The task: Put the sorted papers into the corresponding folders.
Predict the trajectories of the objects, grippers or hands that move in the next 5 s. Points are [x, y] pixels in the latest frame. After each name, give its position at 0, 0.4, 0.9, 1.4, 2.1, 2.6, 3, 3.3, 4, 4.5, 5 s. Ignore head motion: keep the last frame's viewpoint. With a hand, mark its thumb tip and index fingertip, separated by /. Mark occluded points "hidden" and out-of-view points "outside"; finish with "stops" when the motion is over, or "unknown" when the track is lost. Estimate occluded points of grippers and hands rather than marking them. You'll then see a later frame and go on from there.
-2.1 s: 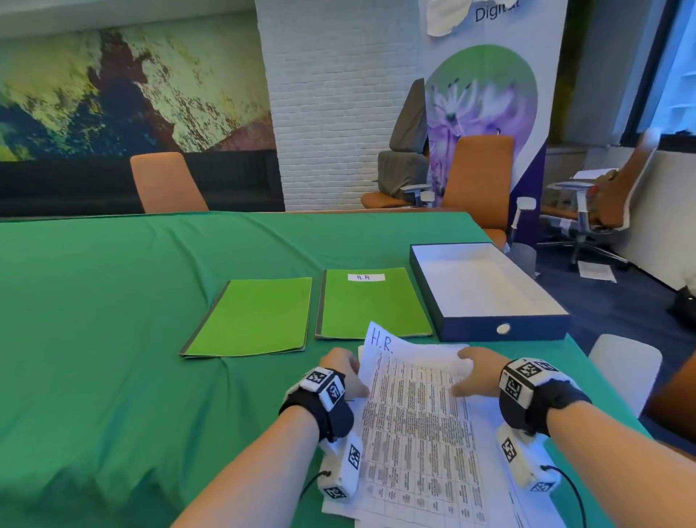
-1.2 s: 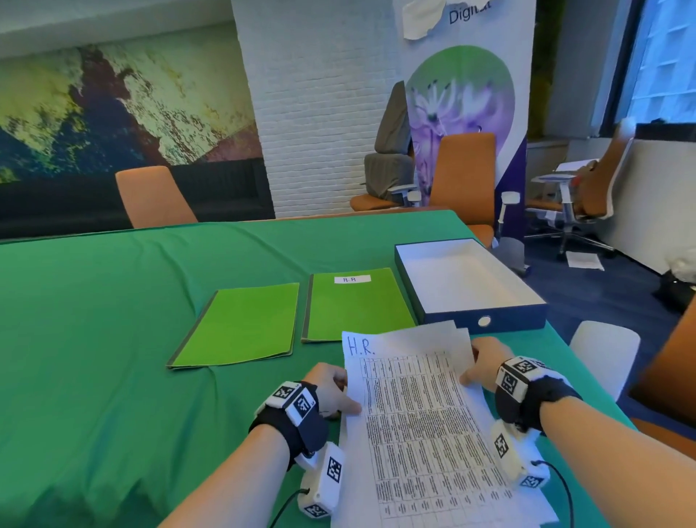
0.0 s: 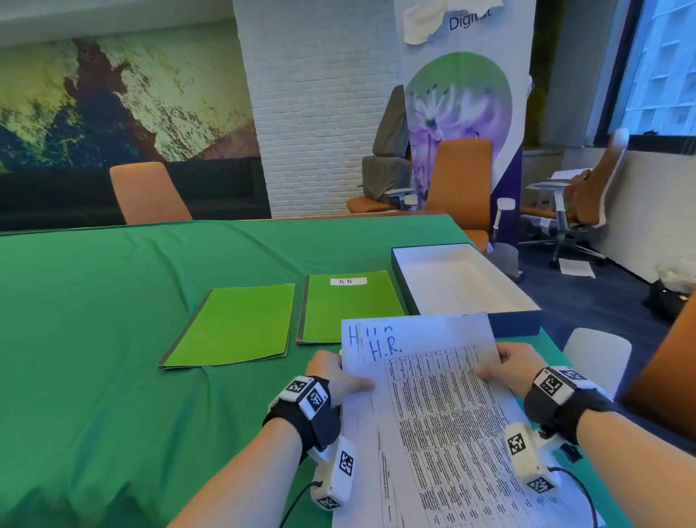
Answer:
papers marked H.R.: [440, 425] [448, 411] [475, 404] [467, 422] [470, 405] [475, 398] [465, 383] [421, 282] [407, 306] [420, 220] [408, 219]
green folder labeled H.R.: [348, 302] [348, 302] [348, 302] [348, 302] [348, 302] [348, 302] [348, 302] [348, 302] [348, 302] [348, 302] [368, 242]
left hand: [374, 384]/[362, 381] [371, 381]/[371, 378] [354, 400]/[335, 385] [360, 388]/[365, 383] [362, 386]/[351, 364] [377, 412]/[351, 381] [382, 341]/[369, 329] [347, 243]/[332, 232] [349, 324]/[331, 307] [333, 332]/[325, 317] [318, 334]/[324, 321]
right hand: [475, 373]/[475, 365] [477, 362]/[478, 352] [507, 357]/[505, 353] [485, 353]/[487, 349] [494, 357]/[493, 351] [513, 356]/[517, 343] [480, 328]/[478, 317] [453, 245]/[450, 237] [441, 348]/[440, 332] [457, 282]/[457, 276] [450, 278]/[446, 273]

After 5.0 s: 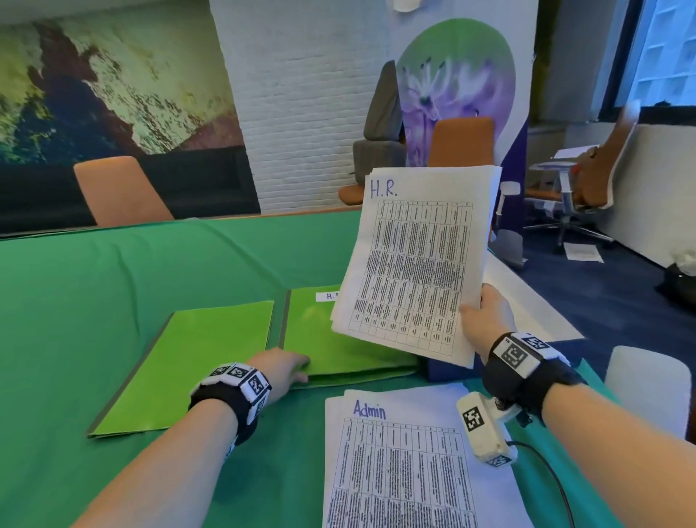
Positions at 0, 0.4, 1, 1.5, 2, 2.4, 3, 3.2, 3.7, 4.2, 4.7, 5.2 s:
papers marked H.R.: [419, 267] [417, 253] [328, 279] [198, 351] [238, 391] [238, 391] hidden hidden hidden hidden hidden hidden
green folder labeled H.R.: [337, 340] [326, 348] [265, 356] [189, 350] [260, 345] [285, 351] [275, 343] [289, 329] [293, 282] [318, 305] [168, 356] [235, 382]
unlabeled green folder: [194, 361] [194, 361] [194, 361] [194, 361] [194, 361] [194, 361] [194, 361] [194, 361] [190, 363] [186, 337] [131, 324] [158, 360]
left hand: [298, 376]/[307, 355] [273, 333]/[278, 334] [219, 337]/[215, 334] [201, 359]/[193, 384] [229, 384]/[249, 371] [226, 400]/[247, 370] [247, 402]/[236, 357] [249, 420]/[235, 361] [223, 406]/[238, 381] [199, 355]/[197, 353] [120, 326]/[119, 334] [199, 383]/[198, 381]
right hand: [466, 300]/[460, 294] [476, 296]/[469, 281] [437, 301]/[427, 301] [360, 339]/[358, 348] [380, 302]/[381, 330] [344, 348]/[375, 342] [349, 344]/[379, 326] [358, 328]/[367, 304] [367, 299]/[373, 265] [392, 310]/[389, 276] [254, 328]/[274, 312] [315, 375]/[295, 366]

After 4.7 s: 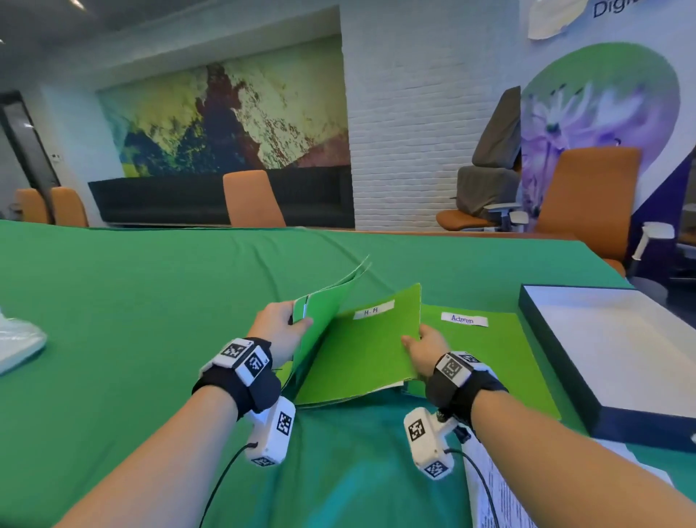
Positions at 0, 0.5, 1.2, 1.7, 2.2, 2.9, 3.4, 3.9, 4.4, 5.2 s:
papers marked Admin: [500, 495] [500, 495] outside outside outside outside outside [467, 527] [451, 509] [461, 500]
green folder labeled H.R.: [364, 351] [418, 388] stops
unlabeled green folder: [318, 316] [332, 351] [336, 390] stops
left hand: [311, 316]/[307, 323] [356, 379]/[351, 377] [483, 473]/[458, 483] [478, 516]/[467, 493] outside/[455, 510] [464, 500]/[458, 469] [366, 471]/[380, 481] [412, 481]/[418, 467] [402, 468]/[399, 448] [408, 455]/[402, 432]
right hand: [403, 339]/[417, 328] [458, 398]/[433, 384] [592, 502]/[584, 461] outside/[615, 445] [612, 526]/[608, 451] [644, 461]/[633, 455] outside/[636, 466] outside/[651, 496] outside/[670, 482] [563, 443]/[565, 435]

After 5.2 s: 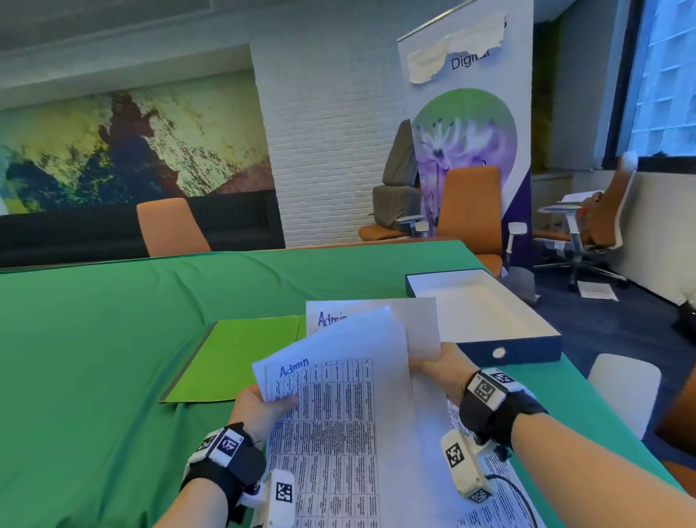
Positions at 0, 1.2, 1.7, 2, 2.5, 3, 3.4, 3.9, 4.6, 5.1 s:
papers marked Admin: [343, 425] [297, 422] [339, 367] [358, 323] [364, 337] [377, 345] [390, 311] [408, 277] [413, 269] [422, 268]
left hand: [300, 398]/[296, 383] [245, 402]/[240, 393] [292, 341]/[285, 330] [320, 302]/[289, 287] [329, 324]/[311, 313] [333, 367]/[315, 343] [335, 336]/[329, 327] [347, 375]/[341, 343] [335, 366]/[336, 366] [337, 350]/[335, 357]
right hand: [399, 364]/[404, 361] [450, 438]/[470, 403] [392, 343]/[406, 309] [402, 319]/[410, 286] [412, 334]/[408, 308] [418, 360]/[426, 330] [445, 323]/[441, 311] [443, 296]/[442, 283] [446, 289]/[448, 277] [453, 289]/[456, 278]

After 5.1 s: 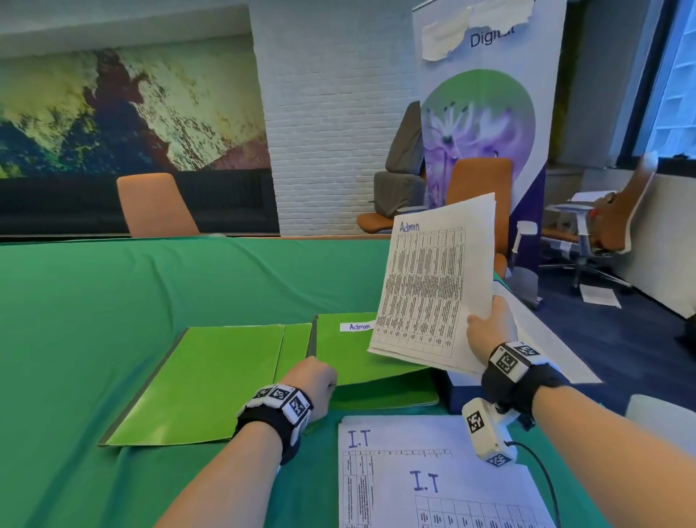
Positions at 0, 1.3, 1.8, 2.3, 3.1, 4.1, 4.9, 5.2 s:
papers marked Admin: [437, 288] [346, 363] [379, 421] hidden hidden hidden hidden hidden
papers marked I.T: [433, 479] [433, 479] [433, 479] [433, 479] [444, 488] [406, 449] [369, 335] [373, 329]
green folder labeled Admin: [364, 359] [302, 355] [356, 364] [302, 337] [215, 396] stops
left hand: [327, 385]/[324, 393] [273, 387]/[280, 368] [306, 390]/[296, 382] [233, 353]/[227, 333] [340, 471]/[329, 479] [349, 458]/[344, 422] [331, 388]/[301, 368] [333, 380]/[321, 358]
right hand: [475, 318]/[478, 303] [391, 362]/[393, 364] [418, 353]/[416, 373] [379, 369]/[374, 369] [453, 484]/[458, 444] [406, 391]/[420, 378] [420, 406]/[430, 369] [435, 391]/[429, 385]

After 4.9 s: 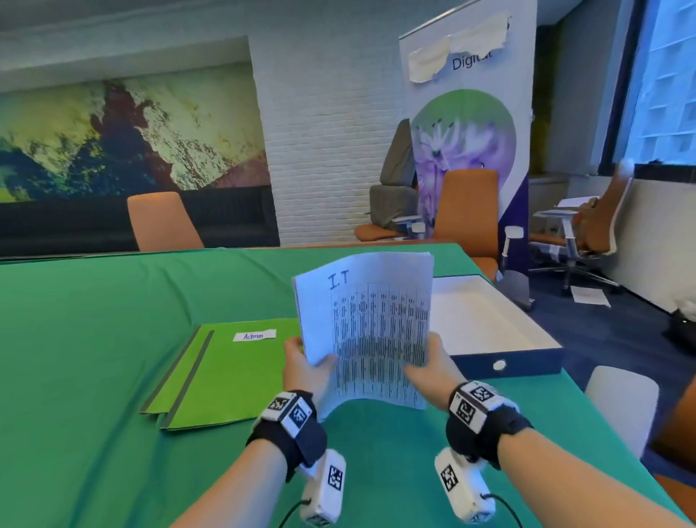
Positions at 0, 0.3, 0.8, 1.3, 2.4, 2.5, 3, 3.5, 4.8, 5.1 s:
papers marked I.T: [368, 332] [373, 323] [422, 303] [433, 296] [378, 332] [371, 344] [363, 357] [386, 309] [367, 310] [370, 300]
green folder labeled I.T: [363, 327] [363, 327] [363, 327] [366, 322] [333, 324] [319, 312] [320, 309] [348, 345] [373, 377] [373, 377]
left hand: [334, 353]/[309, 339] [335, 350]/[325, 334] [369, 381]/[361, 358] [396, 379]/[385, 358] [300, 299]/[305, 309] [297, 301]/[303, 309] [307, 299]/[316, 304] [340, 307]/[335, 314] [329, 327]/[317, 309] [334, 318]/[325, 311]
right hand: [406, 363]/[414, 336] [419, 355]/[414, 352] [472, 322]/[462, 322] [475, 324]/[467, 322] [424, 335]/[419, 330] [416, 341]/[411, 337] [394, 334]/[398, 345] [431, 313]/[421, 298] [402, 345]/[408, 326] [432, 326]/[425, 325]

